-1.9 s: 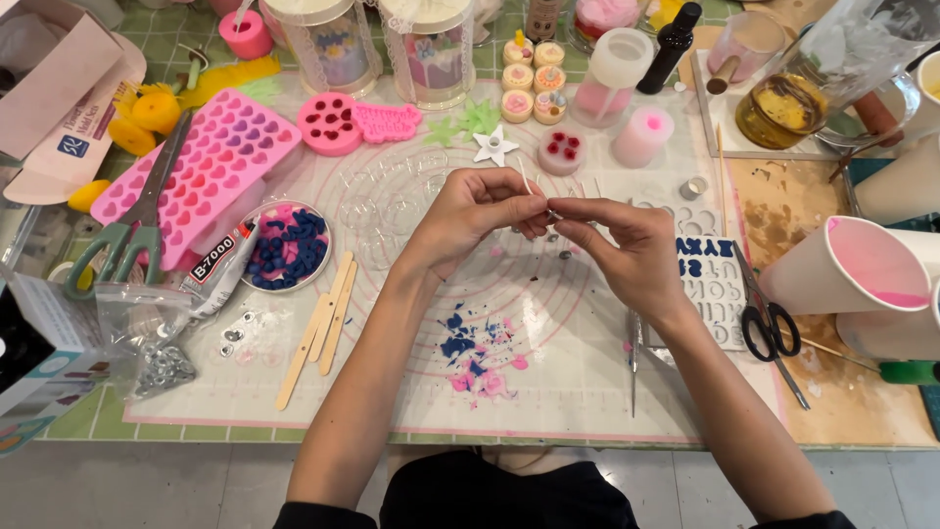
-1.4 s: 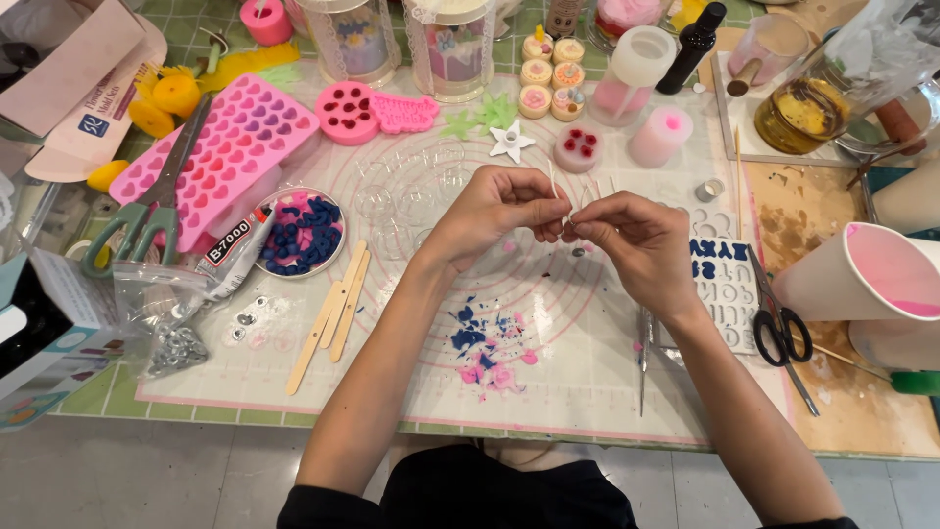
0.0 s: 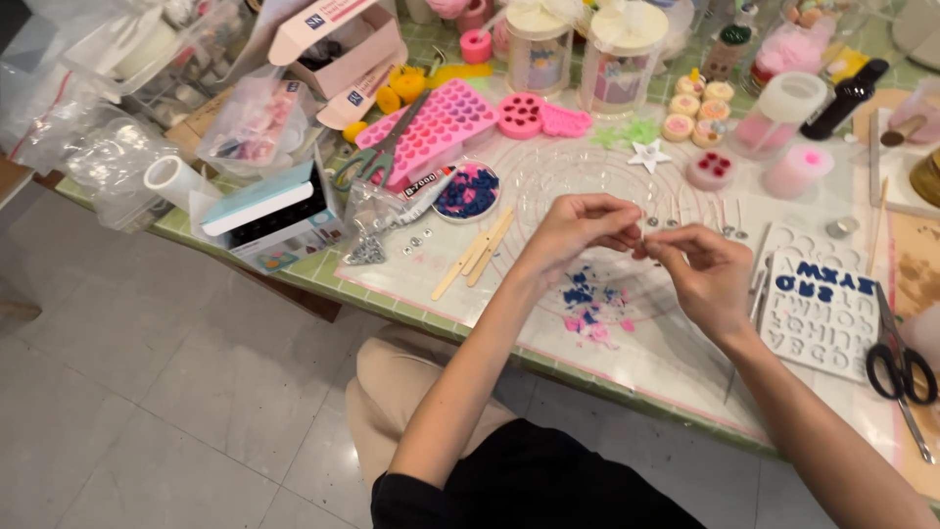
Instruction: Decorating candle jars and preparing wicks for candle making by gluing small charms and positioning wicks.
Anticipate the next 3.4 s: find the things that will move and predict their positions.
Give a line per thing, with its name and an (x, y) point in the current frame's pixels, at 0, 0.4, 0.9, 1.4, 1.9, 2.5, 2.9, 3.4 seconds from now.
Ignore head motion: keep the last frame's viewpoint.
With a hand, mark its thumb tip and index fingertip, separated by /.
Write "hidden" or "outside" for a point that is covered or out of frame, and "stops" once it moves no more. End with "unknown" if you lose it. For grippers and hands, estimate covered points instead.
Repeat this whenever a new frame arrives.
candle wick with metal tab: (643, 237) (652, 228) (671, 210) (624, 262) (612, 274) (603, 255) stops
left hand: (631, 219)/(642, 222) (651, 218)/(649, 221) (661, 197)/(656, 200) (546, 99)/(550, 98) (529, 103)/(529, 105) (585, 103)/(586, 94) (619, 99)/(621, 90) (664, 118)/(666, 115)
right hand: (652, 249)/(648, 241) (667, 228)/(661, 221) (678, 210)/(670, 203) (645, 253)/(638, 242) (624, 278)/(636, 269) outside outside outside

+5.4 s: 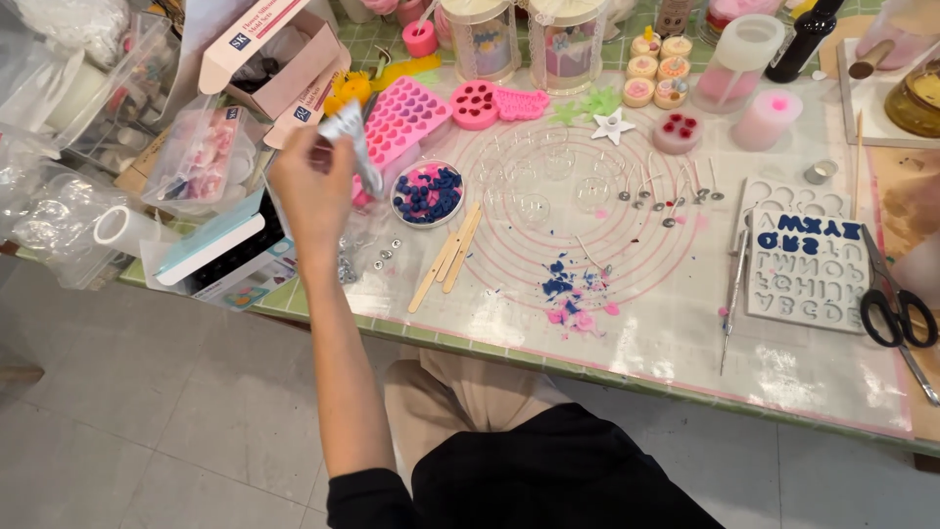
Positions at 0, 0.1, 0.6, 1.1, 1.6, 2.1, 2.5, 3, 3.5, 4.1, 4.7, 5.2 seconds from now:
B-7000 glue tube: (354, 144) (357, 124) (688, 114) (712, 101) (686, 128) (758, 110) (790, 114) (765, 127) (772, 118) outside outside outside
round pink silicone mold: (474, 103) (474, 103) (474, 103) (474, 103) (474, 103) (474, 103) (474, 103) (474, 103) (474, 103) (489, 91) (762, 74) (889, 99)
small oblong pink silicone mold: (521, 103) (521, 103) (521, 103) (521, 103) (521, 103) (521, 103) (521, 103) (520, 93) (448, 100) (369, 109) stops
clear plastic tealight cup: (532, 207) (532, 207) (532, 207) (524, 171) (617, 209) (541, 194) stops
left hand: (347, 140)/(341, 144) (345, 124)/(346, 125) (546, 213)/(551, 149) (533, 189)/(538, 141) (610, 217)/(636, 130) (551, 203)/(549, 152) (508, 128)/(505, 101) (517, 105)/(521, 56) (406, 87)/(384, 47) (506, 113)/(472, 61) (750, 127)/(768, 35) (851, 139)/(914, 37)
right hand: (854, 201)/(837, 190) (772, 204)/(752, 183) (666, 192)/(647, 192) (674, 182)/(681, 178) (658, 193)/(672, 193) (697, 178)/(712, 183) (718, 170)/(737, 184) (704, 180)/(720, 192) (710, 176)/(721, 190) (864, 125)/(867, 153) outside outside

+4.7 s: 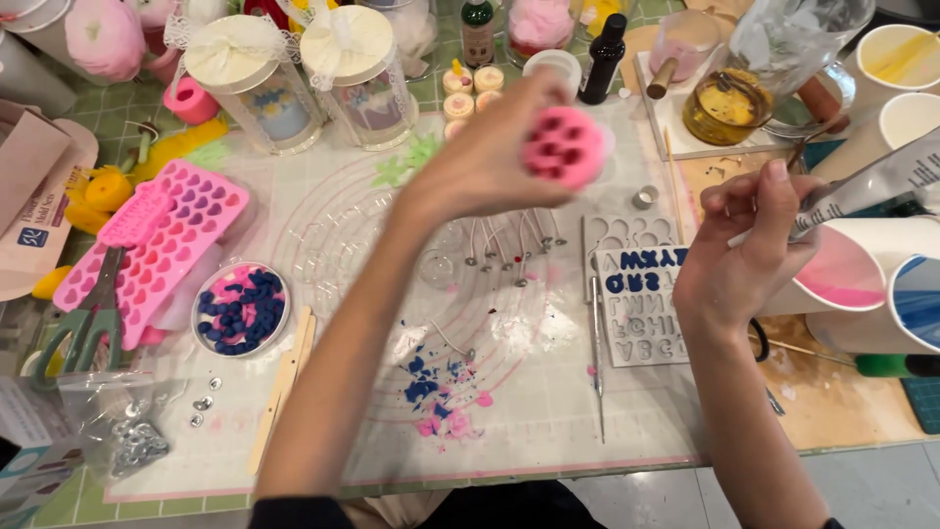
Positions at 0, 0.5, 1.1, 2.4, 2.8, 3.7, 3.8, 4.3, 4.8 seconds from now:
B-7000 glue tube: (874, 182) (915, 178) (921, 180) (690, 204) (686, 210) stops
round pink silicone mold: (562, 147) (682, 132) hidden (600, 137) stops
left hand: (566, 203)/(558, 103) (661, 174)/(687, 73) (651, 146)/(662, 81) (307, 225)/(301, 203) (308, 214)/(308, 199) (322, 210)/(317, 196) (322, 210)/(317, 197) (322, 261)/(304, 235) (356, 263)/(349, 231)
right hand: (786, 169)/(778, 191) (796, 173)/(789, 193) (790, 176)/(784, 200) (647, 204)/(662, 229) (647, 202)/(658, 227) (644, 201)/(655, 225) (644, 203)/(655, 227) (644, 205)/(654, 227) (636, 203)/(652, 233)

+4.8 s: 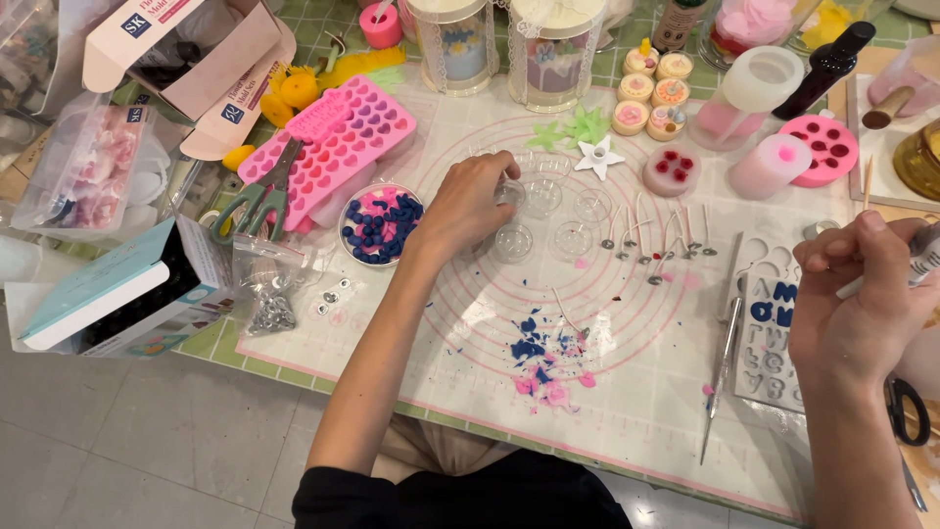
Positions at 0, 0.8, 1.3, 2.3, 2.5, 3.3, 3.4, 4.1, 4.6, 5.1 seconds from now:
B-7000 glue tube: (925, 253) (922, 254) (926, 249) outside outside outside outside outside outside outside
white star-shaped piece: (596, 154) (596, 154) (596, 154) (596, 154) (596, 154) (596, 154) (596, 154) (605, 146) (569, 136) (532, 126)
left hand: (507, 211)/(510, 177) (508, 204)/(505, 167) (512, 195)/(524, 184) (521, 185)/(529, 183) (522, 186)/(530, 183) (521, 186)/(528, 179) (517, 189)/(526, 181) (626, 206)/(660, 177) (549, 110)/(562, 97) (528, 111)/(514, 105)
right hand: (862, 231)/(869, 269) (858, 234)/(864, 270) (858, 233)/(866, 271) (861, 231)/(871, 269) (864, 231)/(874, 268) (859, 230)/(873, 263) (857, 231)/(874, 264) (869, 225)/(879, 269) (879, 226)/(893, 258) (869, 229)/(887, 257)

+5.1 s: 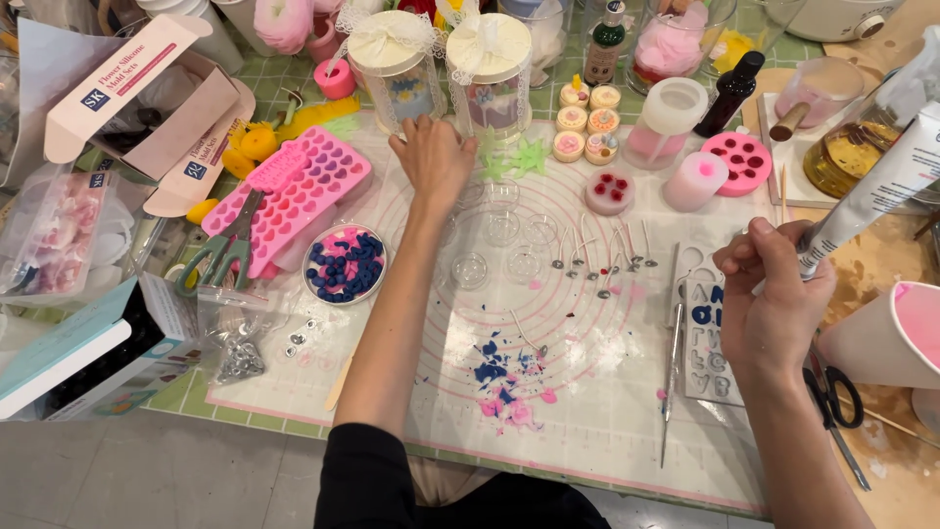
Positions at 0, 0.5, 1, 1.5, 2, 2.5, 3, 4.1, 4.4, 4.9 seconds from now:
B-7000 glue tube: (877, 188) (879, 187) (882, 186) (885, 184) (884, 185) (889, 181) (883, 180) (826, 200) (822, 199) (832, 208)
white star-shaped piece: (463, 161) (432, 155) (432, 155) (432, 155) (432, 155) (432, 155) (432, 155) (432, 155) (432, 155) (449, 144)
bunch of light green leaf shapes: (515, 157) (515, 157) (525, 152) (535, 142) (539, 147) (537, 137) (546, 134) (298, 73) (311, 88) (337, 118)
left hand: (468, 148)/(454, 144) (494, 158)/(486, 148) (503, 161)/(499, 133) (531, 151)/(530, 127) (533, 162)/(528, 132) (529, 149)/(537, 123) (541, 154)/(548, 122) (316, 90)/(297, 79) (334, 94)/(318, 81) (442, 149)/(440, 136)
right hand: (759, 227)/(778, 250) (760, 227)/(777, 249) (762, 227)/(778, 246) (762, 226)/(781, 248) (764, 227)/(780, 248) (761, 226)/(780, 241) (758, 226)/(774, 245) (734, 228)/(748, 262) (732, 228)/(745, 259) (749, 227)/(764, 259)

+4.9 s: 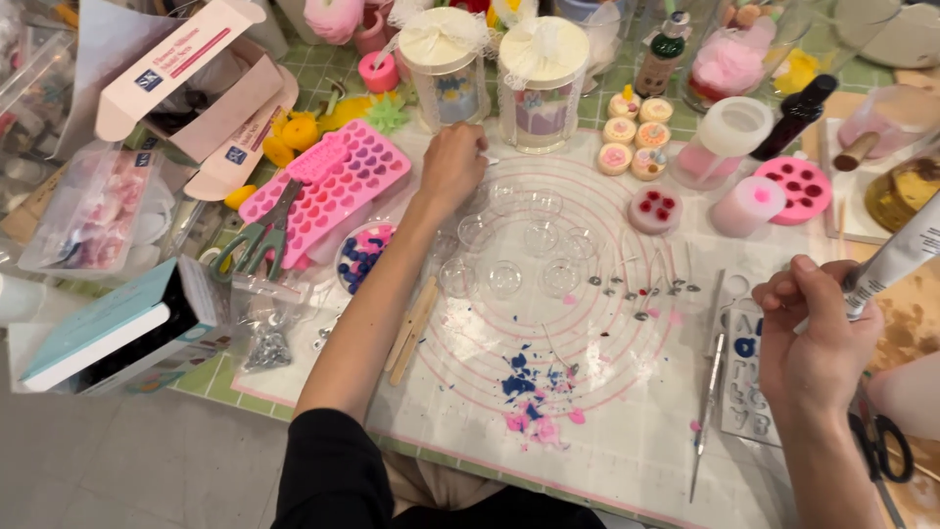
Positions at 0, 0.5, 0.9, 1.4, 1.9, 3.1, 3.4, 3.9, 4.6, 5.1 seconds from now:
white star-shaped piece: (485, 154) (453, 160) (421, 165) stops
clear plastic tealight cup: (540, 235) (540, 235) (540, 235) (540, 235) (540, 235) (540, 235) (540, 235) (540, 235) (530, 242) (498, 232)
left hand: (477, 159)/(477, 147) (447, 176)/(452, 152) (514, 229)/(546, 190) (501, 226)/(533, 169) (487, 218)/(518, 162) (473, 262)/(460, 216) (476, 270)/(471, 218) (462, 247)/(449, 203) (530, 263)/(522, 222) (500, 250)/(492, 206)

